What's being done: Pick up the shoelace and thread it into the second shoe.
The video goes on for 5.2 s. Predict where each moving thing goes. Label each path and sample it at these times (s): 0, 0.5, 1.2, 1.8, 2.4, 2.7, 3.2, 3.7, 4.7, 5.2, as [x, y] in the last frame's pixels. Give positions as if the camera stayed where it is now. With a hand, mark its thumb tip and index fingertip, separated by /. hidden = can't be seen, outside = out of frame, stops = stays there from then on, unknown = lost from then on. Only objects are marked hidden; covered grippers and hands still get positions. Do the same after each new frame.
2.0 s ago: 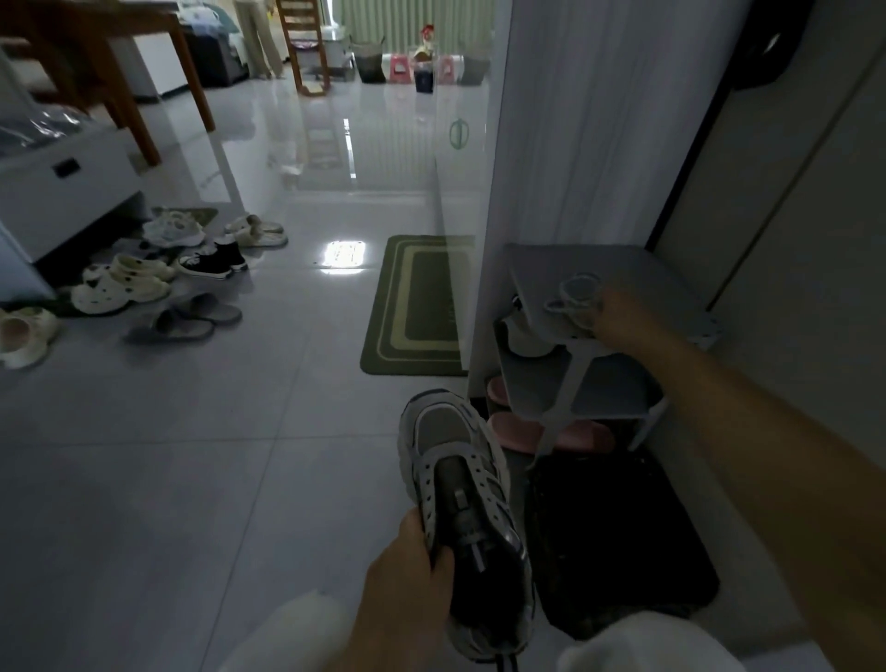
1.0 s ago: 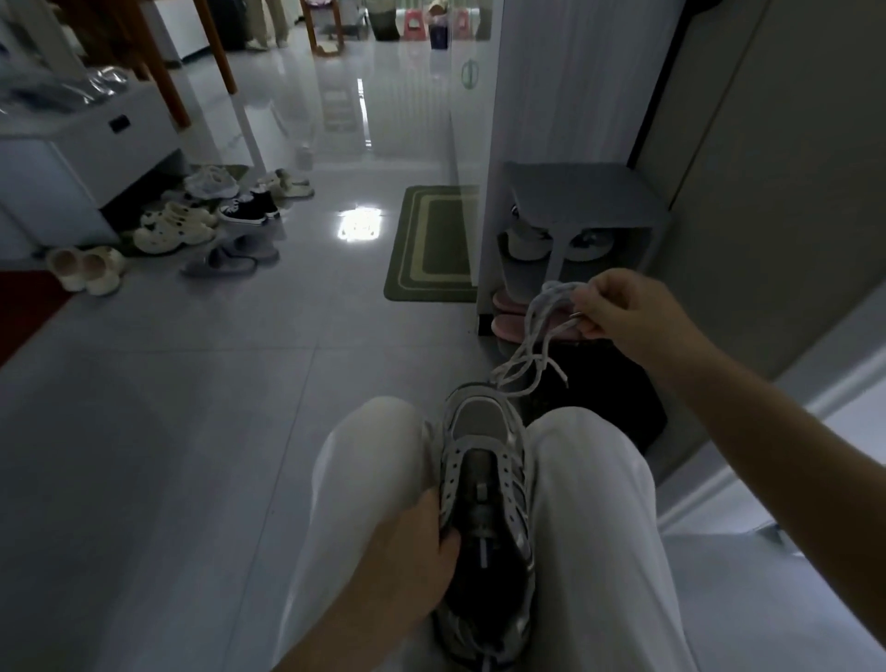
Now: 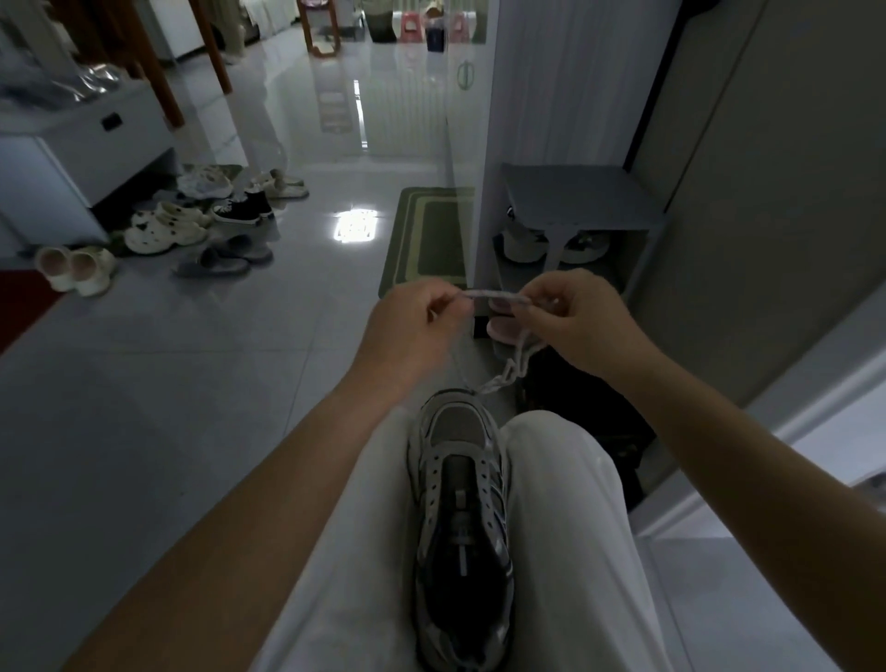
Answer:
gray sneaker: [461, 527] [461, 527] [465, 541] [485, 529] [486, 534] [483, 531] [481, 528] [454, 530] [472, 527] [478, 517]
gray shoelace: [509, 326] [494, 321] [504, 395] [512, 438] [492, 451] [489, 454] [503, 443] [517, 432] [501, 451] [501, 452]
left hand: [466, 296]/[472, 305] [477, 305]/[469, 319] [477, 461]/[474, 462] [477, 475]/[484, 472] [490, 470]/[494, 455] [488, 460]/[489, 456] [478, 457]/[475, 463] [460, 469]/[455, 469] [483, 464]/[479, 464] [476, 477]/[468, 476]
right hand: [512, 304]/[512, 315] [475, 326]/[460, 289] [518, 354]/[507, 362] [514, 443]/[510, 445] [512, 471]/[514, 470] [487, 445]/[491, 444] [465, 452]/[488, 453] [453, 551]/[481, 434] [487, 497]/[519, 532] [483, 506]/[528, 517]

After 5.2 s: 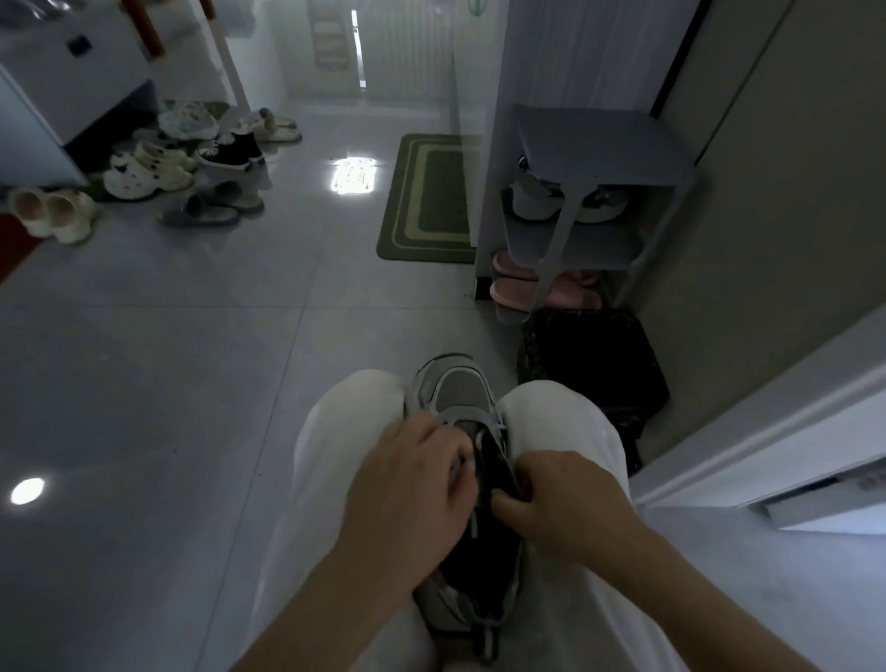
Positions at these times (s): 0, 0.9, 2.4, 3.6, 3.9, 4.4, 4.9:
gray shoelace: [505, 429] [505, 429] [476, 471] [474, 382] [431, 429] [393, 464] [485, 475]
left hand: [479, 459]/[470, 455] [487, 422]/[470, 429] [468, 502]/[449, 528] [472, 414]/[498, 410] [366, 380]/[398, 413] [277, 408]/[276, 452] [494, 424]/[479, 415]
right hand: [484, 485]/[532, 499] [510, 435]/[517, 428] [452, 380]/[467, 356] [457, 416]/[462, 389] [510, 440]/[531, 391] [501, 420]/[500, 436] [489, 442]/[503, 428]

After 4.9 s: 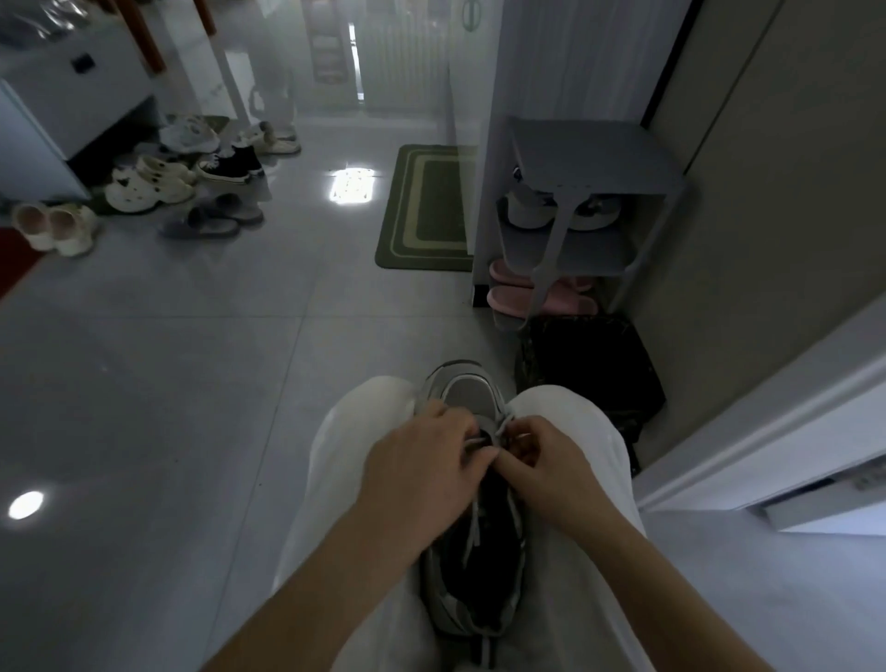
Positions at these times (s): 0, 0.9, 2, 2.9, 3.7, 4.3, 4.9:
gray sneaker: [479, 506] [476, 478] [474, 501] [448, 519] stops
gray shoelace: [482, 478] [496, 474] [476, 532] [487, 487] [480, 511] [430, 513] [386, 423]
left hand: [490, 428]/[476, 419] [553, 550]/[493, 553] [481, 365]/[490, 350] [502, 287]/[505, 292] [412, 292]/[412, 314] [422, 452]/[417, 484] [252, 361]/[262, 359]
right hand: [486, 446]/[499, 433] [496, 406]/[510, 429] [502, 381]/[514, 409] [446, 184]/[441, 226] [415, 311]/[434, 333] [301, 365]/[296, 366] [401, 443]/[401, 485]

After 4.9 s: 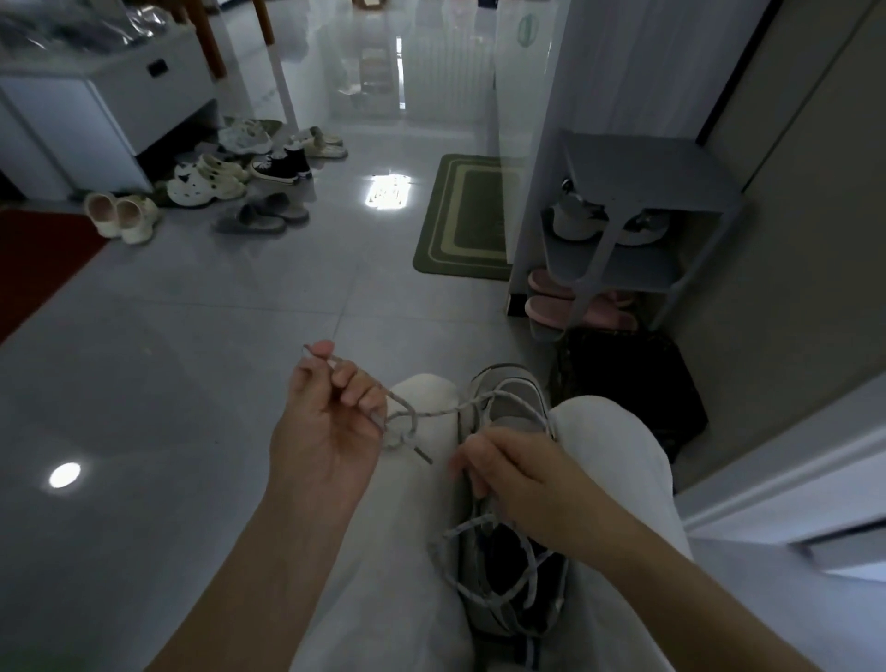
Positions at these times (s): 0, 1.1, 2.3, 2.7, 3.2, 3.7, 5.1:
gray sneaker: [505, 527] [505, 527] [528, 494] [520, 497] [518, 494] [517, 501] [504, 495]
gray shoelace: [443, 416] [458, 432] [497, 506] [493, 509] [493, 512] [491, 518] [498, 485]
left hand: [322, 346]/[333, 345] [480, 432]/[492, 428] [485, 413]/[485, 414] [479, 420]/[477, 428] [495, 399]/[489, 409] [500, 423]/[497, 421] [478, 437]/[487, 399]
right hand: [461, 435]/[457, 476] [474, 450]/[479, 464] [498, 435]/[495, 421] [491, 450]/[489, 443] [491, 441]/[487, 430] [495, 442]/[493, 436] [507, 468]/[530, 505]

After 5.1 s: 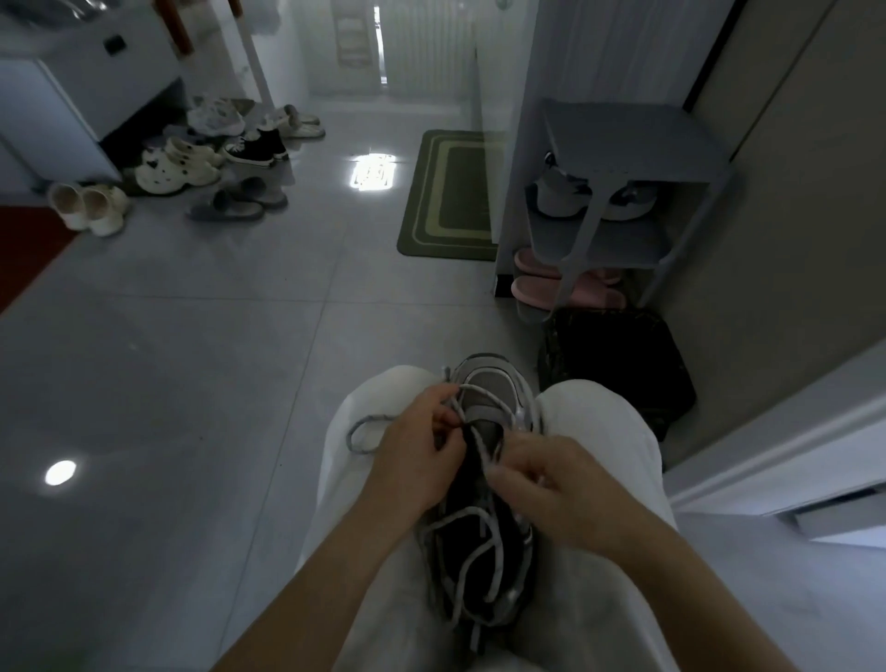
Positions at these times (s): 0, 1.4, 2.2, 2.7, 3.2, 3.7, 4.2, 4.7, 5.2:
gray sneaker: [478, 496] [469, 508] [466, 507] [485, 508] [492, 507] [497, 518] [489, 500] stops
gray shoelace: [479, 478] [469, 521] [464, 532] [485, 535] [489, 554] [501, 523] [564, 379] [526, 423] [531, 457]
left hand: [459, 428]/[467, 388] [456, 433]/[439, 450] [445, 432]/[431, 464] [491, 465]/[487, 449] [492, 501]/[504, 430] [517, 481]/[523, 492] [521, 163]/[520, 173] [424, 282]/[427, 300] [469, 334]/[480, 376]
right hand: [485, 463]/[511, 500] [455, 427]/[475, 447] [449, 455]/[478, 475] [516, 434]/[538, 472] [535, 553]/[522, 537] [548, 428]/[543, 441] [623, 163]/[589, 191] [509, 308]/[520, 364] [537, 290]/[541, 353]

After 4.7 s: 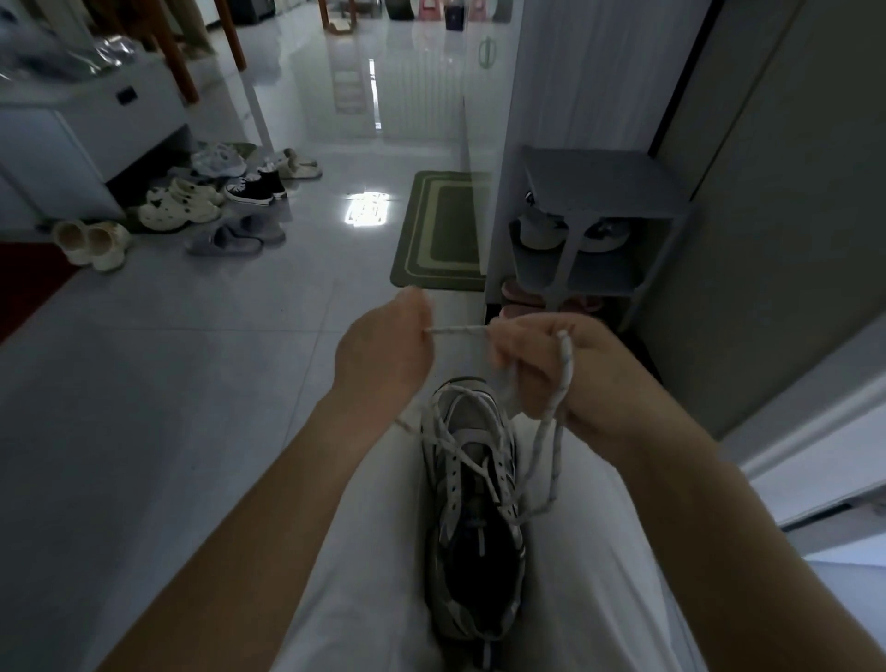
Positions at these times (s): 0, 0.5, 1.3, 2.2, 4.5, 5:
gray shoelace: [505, 430] [512, 463] [483, 436] [482, 466] [476, 473] [488, 481]
left hand: [413, 307]/[417, 324] [454, 352]/[464, 390] [437, 331]/[433, 359] [436, 368]/[473, 379] [497, 486]/[507, 520] [492, 437]/[513, 485]
right hand: [485, 326]/[495, 372] [514, 312]/[518, 368] [514, 334]/[519, 362] [503, 340]/[497, 364] outside [547, 417]/[552, 464]

